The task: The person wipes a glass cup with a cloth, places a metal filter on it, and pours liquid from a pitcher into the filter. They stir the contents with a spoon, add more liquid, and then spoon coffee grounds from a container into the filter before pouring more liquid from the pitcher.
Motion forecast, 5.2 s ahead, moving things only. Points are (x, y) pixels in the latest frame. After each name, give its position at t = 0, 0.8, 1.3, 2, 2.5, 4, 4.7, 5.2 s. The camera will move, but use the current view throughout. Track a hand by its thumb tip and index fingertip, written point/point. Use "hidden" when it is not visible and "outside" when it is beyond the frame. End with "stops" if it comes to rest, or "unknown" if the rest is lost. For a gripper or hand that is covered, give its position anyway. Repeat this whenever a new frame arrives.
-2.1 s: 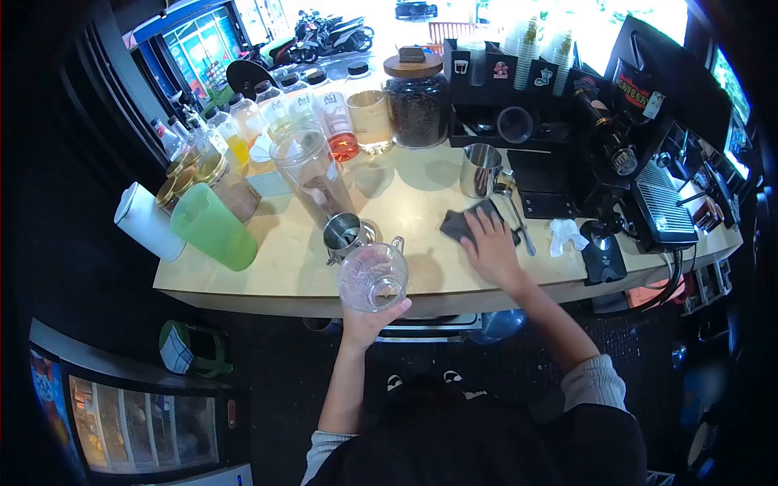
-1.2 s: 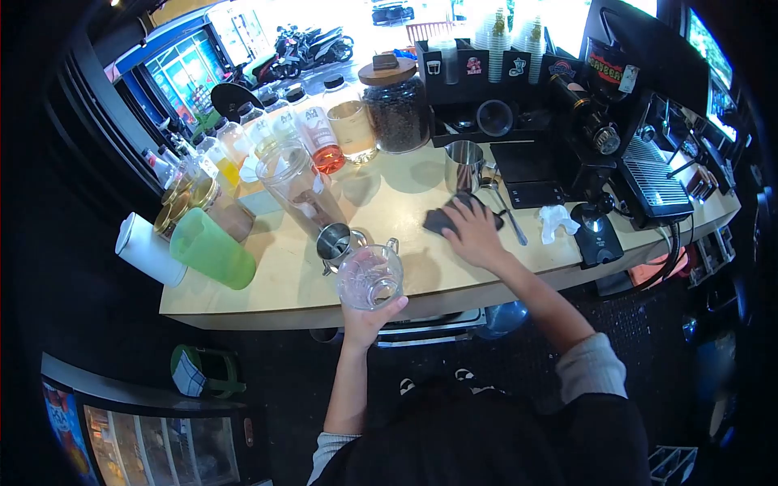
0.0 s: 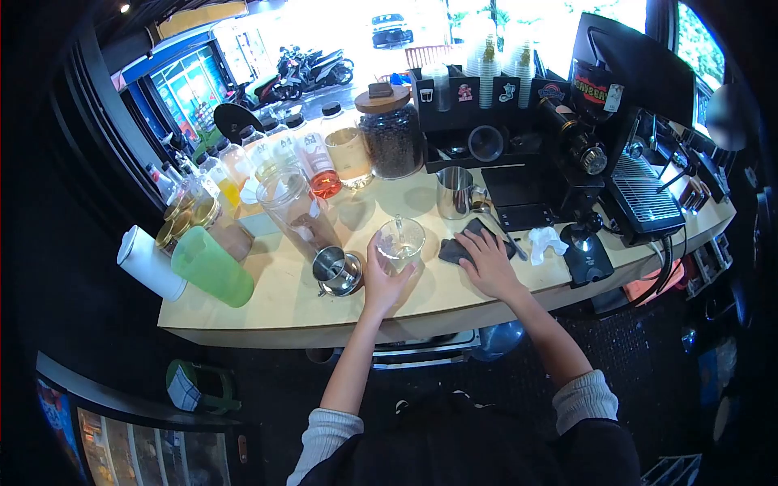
clear glass cup with handle: (400, 244) (400, 242) (433, 257) (450, 273) (420, 291) (405, 281) (391, 242) (404, 282)
crumpled white tissue: (546, 243) (534, 237) (478, 248) (461, 278) (456, 304) (433, 274) (420, 227) (404, 295)
left hand: (418, 264)/(381, 232) (418, 257)/(383, 232) (450, 279)/(413, 230) (458, 305)/(445, 236) (383, 274)/(436, 277) (374, 247)/(425, 260) (390, 242)/(406, 226) (389, 273)/(419, 273)
right hand: (462, 262)/(459, 238) (529, 238)/(534, 218) (481, 255)/(472, 230) (448, 324)/(448, 303) (433, 319)/(422, 305) (419, 285)/(419, 280) (416, 247)/(410, 224) (424, 326)/(409, 291)

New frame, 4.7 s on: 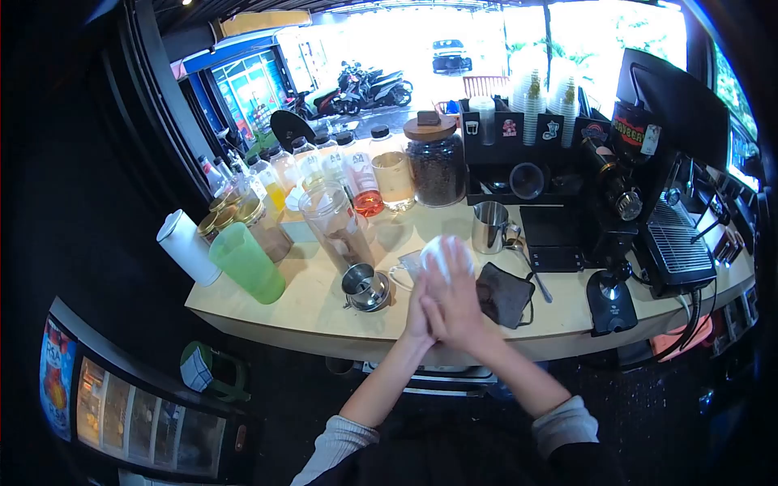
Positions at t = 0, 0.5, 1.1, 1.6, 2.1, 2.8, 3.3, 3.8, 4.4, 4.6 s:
clear glass cup with handle: (418, 267) (425, 307) (427, 297) (439, 281) (440, 290) (429, 270) (420, 273) stops
crumpled white tissue: (446, 256) (423, 319) (537, 297) (546, 294) (538, 299) stops
metal coffee filter: (363, 286) (363, 286) (363, 286) (363, 286) (363, 286) (363, 286) (363, 286) (359, 283) (374, 254) (411, 247)
left hand: (416, 267)/(436, 254) (411, 296)/(440, 301) (412, 290)/(441, 285) (423, 282)/(439, 267) (419, 294)/(431, 272) (357, 310)/(345, 292) (367, 319)/(334, 283) (372, 312)/(340, 274) (368, 309)/(329, 272) (361, 308)/(327, 279)
right hand: (438, 274)/(434, 252) (434, 351)/(426, 316) (536, 302)/(535, 288) (556, 284)/(565, 261) (495, 306)/(512, 255) (419, 292)/(441, 242) (396, 301)/(399, 276) (368, 298)/(372, 299) (400, 260)/(399, 267) (442, 248)/(438, 256)

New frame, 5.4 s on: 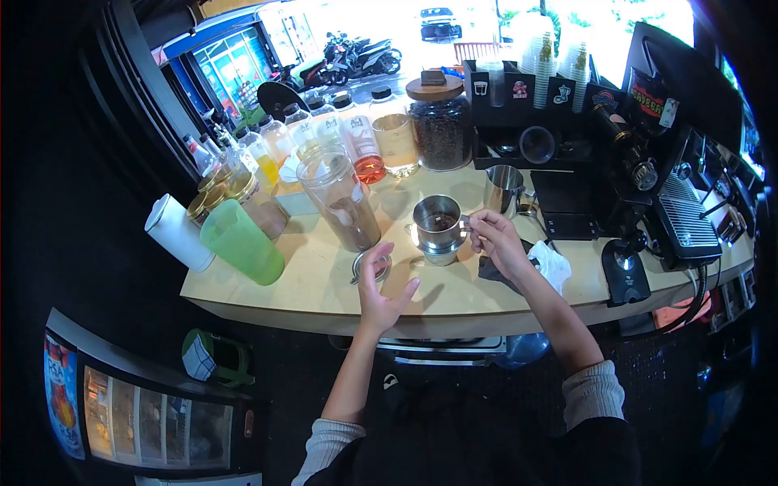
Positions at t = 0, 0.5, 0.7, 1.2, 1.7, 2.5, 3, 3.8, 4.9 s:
crumpled white tissue: (551, 265) (540, 262) (560, 251) (595, 256) stops
stainless steel pitcher: (503, 191) (503, 191) (503, 191) (503, 191) (501, 185) (477, 178) (460, 184) (481, 180) (473, 190)
left hand: (417, 280)/(384, 244) (464, 259)/(429, 203) (473, 264)/(436, 205) (460, 252)/(449, 205) (457, 252)/(444, 207) (457, 253)/(444, 209) (458, 253)/(444, 211) (458, 253)/(444, 209) (463, 244)/(453, 204)
right hand: (473, 220)/(469, 222) (536, 277)/(536, 261) (562, 267)/(563, 263) (533, 205)/(537, 190) (522, 178)/(524, 185) (483, 168)/(503, 160) (458, 179)/(479, 167) (490, 171)/(510, 165) (471, 186)/(492, 175)

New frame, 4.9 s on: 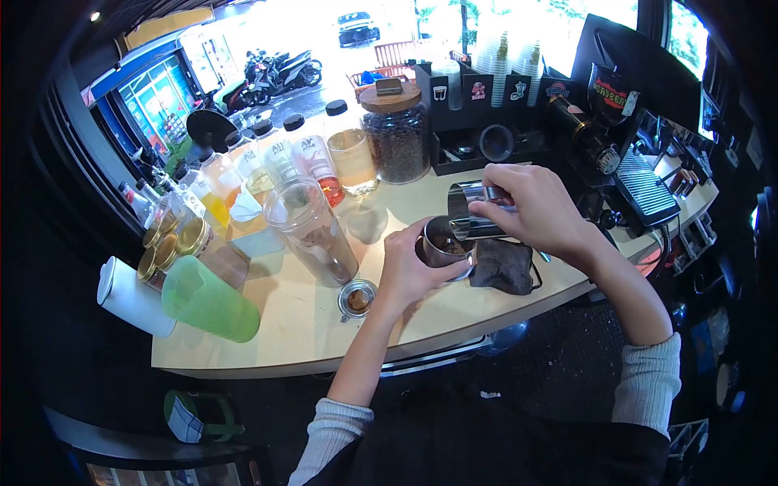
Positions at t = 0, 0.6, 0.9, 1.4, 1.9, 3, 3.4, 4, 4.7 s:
stainless steel pitcher: (478, 210) (468, 207) (480, 206) (495, 213) (488, 203) (470, 204) stops
long metal spoon: (543, 255) (543, 255) (543, 255) (543, 255) (543, 255) (520, 229) (516, 230) (501, 238) (482, 256)
left hand: (466, 263)/(446, 224) (468, 263)/(443, 226) (470, 262)/(447, 227) (461, 262)/(439, 225) (452, 264)/(430, 215) (454, 272)/(437, 221) (451, 273)/(433, 219) (445, 272)/(441, 213) (448, 273)/(443, 213)
right hand: (480, 208)/(498, 193) (464, 205)/(477, 188) (478, 203)/(490, 189) (495, 211)/(519, 198) (507, 191)/(518, 202) (534, 248)/(539, 247) (537, 251)/(537, 249) (555, 250)/(558, 246) (518, 264)/(520, 257)

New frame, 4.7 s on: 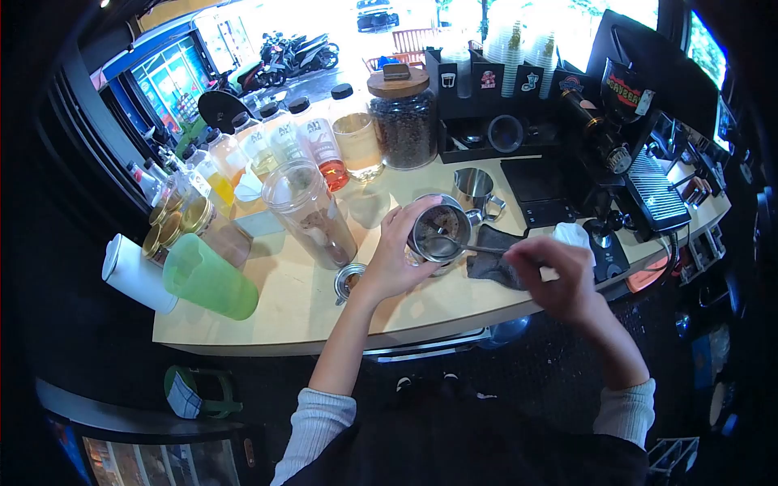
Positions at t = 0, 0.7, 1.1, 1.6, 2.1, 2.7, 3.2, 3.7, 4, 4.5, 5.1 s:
long metal spoon: (477, 248) (475, 262) (486, 259) (522, 256) (539, 261) (484, 202) (470, 205) (472, 227) (467, 239) (442, 215) (450, 194)
left hand: (442, 262)/(439, 200) (442, 269)/(434, 204) (444, 270)/(439, 206) (449, 265)/(453, 201) (449, 262)/(447, 204) (432, 256)/(420, 192) (438, 258)/(428, 195) (434, 260)/(425, 198) stops
right hand: (512, 258)/(514, 251) (490, 296)/(486, 278) (498, 297)/(491, 281) (517, 290)/(510, 277) (525, 282)/(518, 275) (506, 256)/(504, 235) (488, 240)/(488, 222) (478, 246)/(482, 232) (469, 256)/(470, 240) (435, 217)/(440, 202) (434, 193)/(441, 177)

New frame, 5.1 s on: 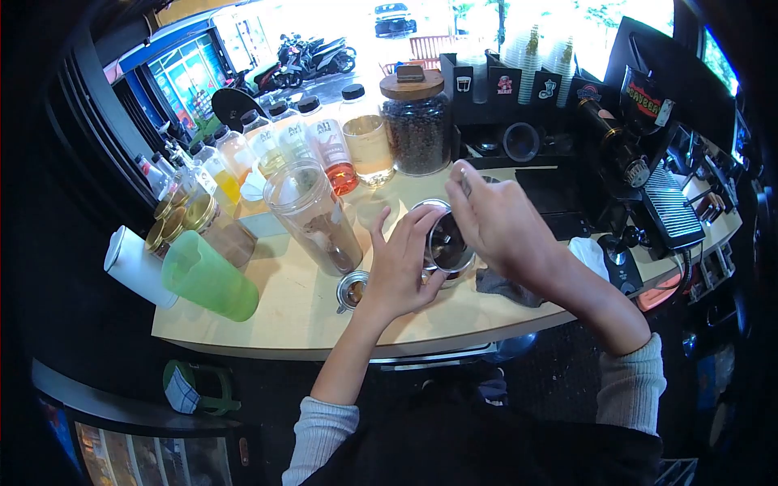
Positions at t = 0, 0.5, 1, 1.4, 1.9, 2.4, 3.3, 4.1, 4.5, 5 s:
stainless steel pitcher: (489, 185) (489, 185) (489, 185) (489, 185) (489, 185) (489, 185) (489, 185) (489, 185) (484, 203) (491, 177)
long metal spoon: (461, 200) (475, 203) (482, 219) (482, 228) (485, 221) (496, 218) (501, 210) (425, 204) (405, 204) (404, 202)
left hand: (444, 272)/(439, 210) (438, 271)/(425, 213) (432, 276)/(421, 213) (434, 277)/(426, 215) (441, 280)/(436, 218) (440, 273)/(430, 205) (445, 274)/(424, 200) (433, 213)/(430, 206) (424, 205)/(424, 207) (421, 202)/(423, 201)
right hand: (444, 200)/(453, 183) (453, 207)/(467, 218) (477, 207)/(477, 230) (478, 213)/(477, 229) (477, 215)/(479, 233) (493, 204)/(490, 220) (495, 210)/(495, 215) (483, 205)/(479, 179) (503, 215)/(507, 214) (520, 177)/(520, 188)

